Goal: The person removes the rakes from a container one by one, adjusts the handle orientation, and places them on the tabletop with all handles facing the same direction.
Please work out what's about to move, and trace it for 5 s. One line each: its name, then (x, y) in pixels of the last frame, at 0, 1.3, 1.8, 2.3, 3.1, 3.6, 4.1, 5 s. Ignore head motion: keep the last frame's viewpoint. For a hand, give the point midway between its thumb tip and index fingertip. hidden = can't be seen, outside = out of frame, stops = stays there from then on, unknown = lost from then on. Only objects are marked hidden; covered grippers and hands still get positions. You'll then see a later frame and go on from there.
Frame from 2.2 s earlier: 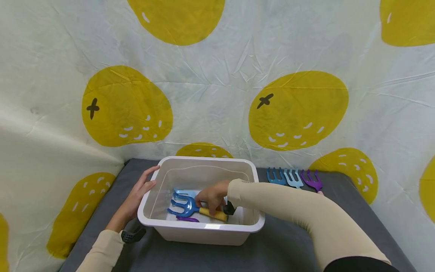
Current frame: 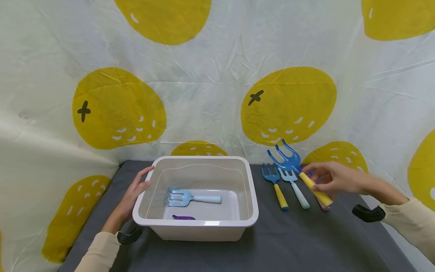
dark blue rake with yellow handle: (300, 174) hidden hidden hidden (342, 242) stops

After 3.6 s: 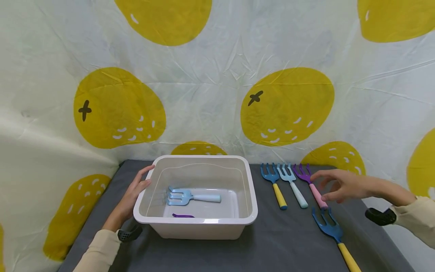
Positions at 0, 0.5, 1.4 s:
right hand: (321, 190) (296, 168) (246, 159)

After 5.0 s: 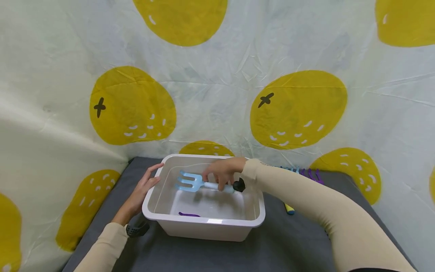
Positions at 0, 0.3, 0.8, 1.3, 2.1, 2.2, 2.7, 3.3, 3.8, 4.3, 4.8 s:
light blue rake with pale handle: (205, 184) (209, 180) (222, 170) (243, 164) (294, 181) (297, 185) (311, 206) (324, 230) (325, 235) (325, 237) (327, 243)
right hand: (216, 188) (220, 184) (234, 175) (255, 170) (305, 191) (309, 196) (321, 216) (333, 244) (334, 251) (335, 254) (336, 259)

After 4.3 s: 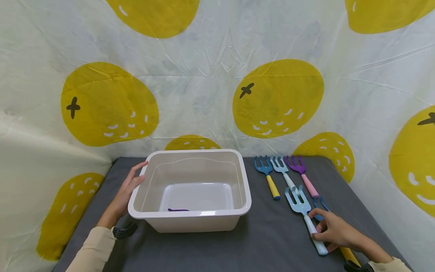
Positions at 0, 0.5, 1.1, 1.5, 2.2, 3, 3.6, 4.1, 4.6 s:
right hand: (316, 230) (317, 235) (318, 235) (311, 208) (267, 167) (214, 163) (189, 186) (188, 210) (195, 216)

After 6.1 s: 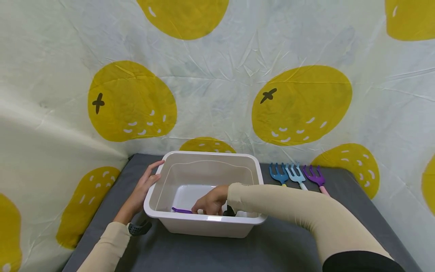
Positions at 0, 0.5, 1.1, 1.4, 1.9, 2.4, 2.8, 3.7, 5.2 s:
purple rake with pink handle: (194, 212) (196, 213) (206, 189) (214, 178) (239, 168) (268, 170) (285, 178) (306, 211) (308, 240)
right hand: (205, 225) (208, 222) (217, 193) (225, 183) (249, 174) (277, 177) (293, 185) (314, 218) (317, 252)

